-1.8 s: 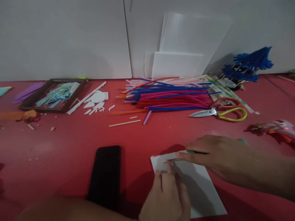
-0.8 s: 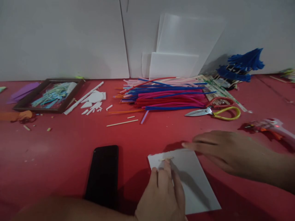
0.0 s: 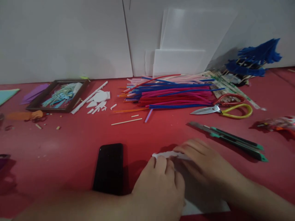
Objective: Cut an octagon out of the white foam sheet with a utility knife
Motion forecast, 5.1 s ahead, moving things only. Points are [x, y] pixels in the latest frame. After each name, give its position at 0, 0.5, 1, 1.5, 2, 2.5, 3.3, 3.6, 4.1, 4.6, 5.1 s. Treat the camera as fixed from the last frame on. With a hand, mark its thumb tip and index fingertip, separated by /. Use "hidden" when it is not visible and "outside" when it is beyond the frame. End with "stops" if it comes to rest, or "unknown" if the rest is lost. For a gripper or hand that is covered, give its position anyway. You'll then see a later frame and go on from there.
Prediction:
white foam sheet: [190, 181] [190, 181] [191, 176] [190, 176] [189, 176] [177, 162] [168, 151] [169, 153] [177, 160] [178, 158] [180, 163]
short wooden stick: [173, 157] [181, 147] [191, 135] [189, 135] [193, 125] [190, 127] stops
long wooden stick: [127, 122] [127, 122] [127, 122] [127, 122] [127, 122] [127, 122] [127, 122] [127, 122] [150, 126] [169, 149] [171, 151]
left hand: [182, 197]/[171, 171] [153, 175]/[156, 161] [159, 176]/[164, 155] [184, 206]/[172, 152] [181, 219]/[181, 163] [183, 211]/[173, 158] [122, 117]/[125, 117] [123, 127]/[121, 120] [131, 129]/[136, 133] [163, 171]/[164, 162] [178, 186]/[177, 169]
right hand: [183, 153]/[174, 154] [186, 145]/[185, 152] [195, 135]/[195, 140] [194, 137]/[189, 135] [196, 126]/[190, 127] [193, 128]/[187, 128] [192, 130]/[186, 127] [168, 163]/[164, 140] [186, 146]/[182, 136] [186, 147]/[178, 149] [177, 153]/[172, 154]

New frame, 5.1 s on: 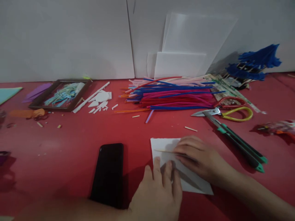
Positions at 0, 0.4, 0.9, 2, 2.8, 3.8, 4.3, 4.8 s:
white foam sheet: [180, 164] [178, 172] stops
long wooden stick: [171, 152] [167, 159] [171, 158] [171, 160] [171, 158] [172, 159] stops
left hand: [177, 187]/[177, 170] [177, 195]/[177, 180] [169, 181]/[168, 168] [172, 182]/[169, 169] [171, 179]/[169, 166] [167, 182]/[172, 167] [165, 183]/[172, 168] [168, 183]/[173, 168]
right hand: [177, 154]/[172, 155] [175, 159]/[168, 161] [176, 158]/[168, 162] [178, 161]/[168, 164] [178, 160]/[168, 162] [176, 159]/[169, 163] [187, 157]/[192, 165] [184, 160]/[183, 168]

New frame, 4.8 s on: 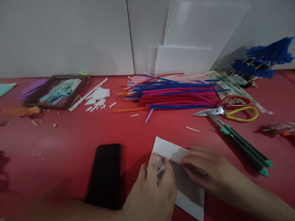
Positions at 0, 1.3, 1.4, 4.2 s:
green and black utility knife: [239, 141] [239, 141] [239, 141] [213, 171]
left hand: [167, 185]/[173, 170] [182, 214]/[173, 170] [183, 216]/[174, 171] [181, 195]/[174, 169]
right hand: [185, 162]/[183, 170] [184, 161]/[184, 172] [184, 161]/[184, 173] [190, 168]/[164, 157]

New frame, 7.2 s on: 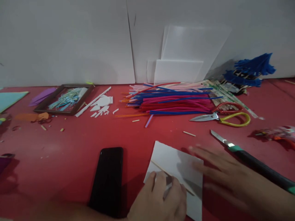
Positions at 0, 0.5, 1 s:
long wooden stick: [171, 177] [157, 184] [158, 187]
left hand: [174, 195]/[180, 186] [171, 185]/[165, 191] [169, 185]/[167, 188]
right hand: [209, 173]/[189, 162] [204, 196]/[185, 183] [197, 189]/[185, 192]

